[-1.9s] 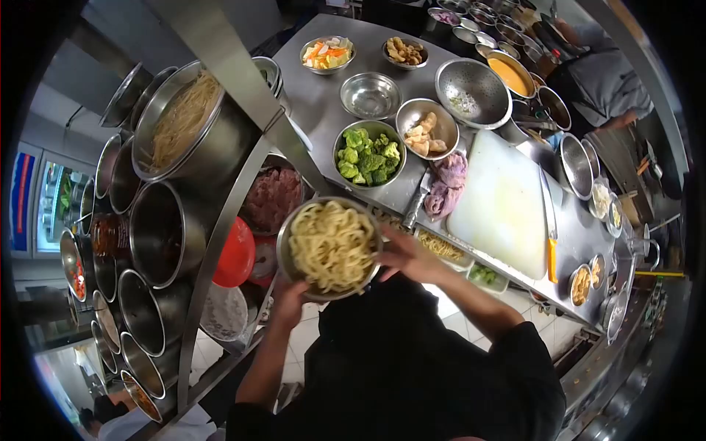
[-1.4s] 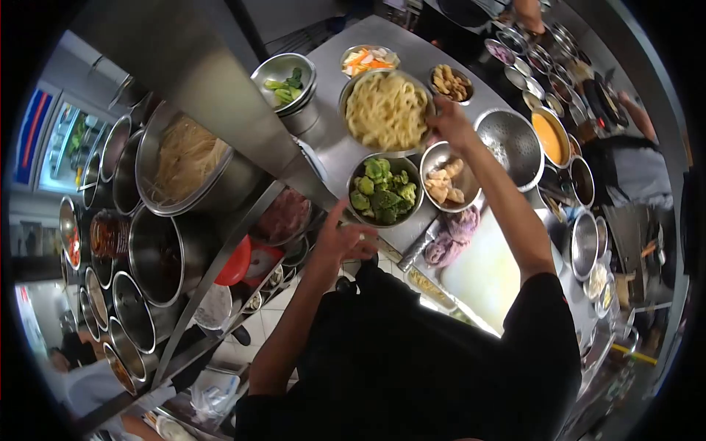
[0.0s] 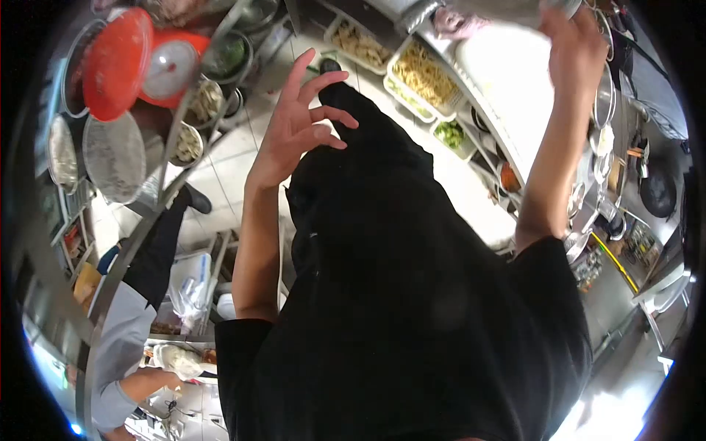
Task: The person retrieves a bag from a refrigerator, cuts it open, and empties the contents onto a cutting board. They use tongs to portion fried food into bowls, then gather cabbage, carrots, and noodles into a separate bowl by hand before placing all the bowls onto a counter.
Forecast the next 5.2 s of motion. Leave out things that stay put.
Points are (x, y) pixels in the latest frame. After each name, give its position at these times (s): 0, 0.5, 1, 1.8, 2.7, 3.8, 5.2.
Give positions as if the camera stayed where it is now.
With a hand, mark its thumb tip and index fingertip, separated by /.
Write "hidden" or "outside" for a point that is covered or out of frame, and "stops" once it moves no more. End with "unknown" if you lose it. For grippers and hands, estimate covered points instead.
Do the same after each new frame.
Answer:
shiny steel mixing bowl: (518, 7) (335, 148) (378, 122) (390, 124) (402, 109) (380, 126) (405, 134)
handful of chopped cabbage: hidden hidden hidden hidden (406, 102) (378, 124) (399, 131)
left hand: (334, 121)/(318, 51) (327, 163)/(320, 151) (374, 127)/(367, 120) (388, 133)/(376, 119) (399, 116)/(392, 104) (377, 138)/(371, 131) (399, 144)/(389, 131)
right hand: (552, 8)/outside (417, 133)/(423, 120) (410, 88)/(411, 74) (415, 88)/(422, 78) (434, 113)/(433, 107) (419, 87)/(421, 81) (406, 139)/(406, 125)

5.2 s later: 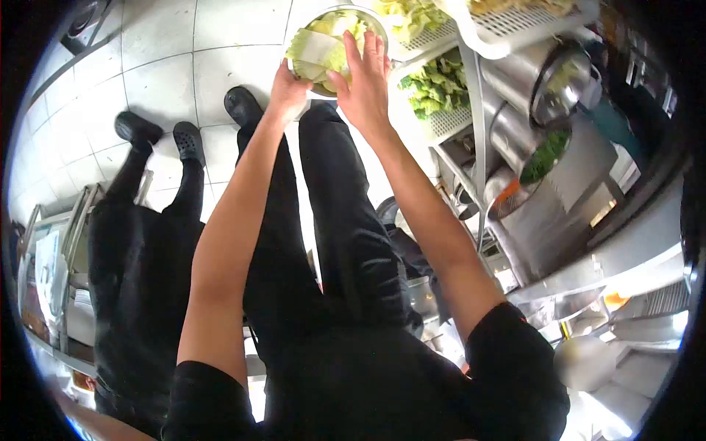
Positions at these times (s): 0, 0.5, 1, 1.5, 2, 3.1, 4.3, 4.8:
shiny steel mixing bowl: (336, 51) (362, 100) (432, 184) (454, 188) (466, 202) (409, 183) (495, 212) (495, 210)
handful of chopped cabbage: (329, 49) (360, 99) (429, 183) (454, 187) (458, 201) (407, 183) (491, 213) (491, 212)
handful of shredded carrots: hidden hidden hidden hidden (472, 216) (402, 187) (506, 204) (506, 202)
left hand: (320, 77)/(308, 47) (329, 130)/(329, 94) (405, 204)/(406, 168) (430, 202)/(431, 164) (448, 212)/(450, 179) (383, 209)/(385, 166) (474, 225)/(482, 194) (475, 222)/(481, 189)
right hand: (337, 69)/(348, 35) (517, 208)/(532, 206) (512, 180)/(515, 175) (510, 184)/(516, 180) (474, 226)/(484, 214) (518, 192)/(522, 186) (505, 219)/(509, 212) (508, 217)/(509, 211)

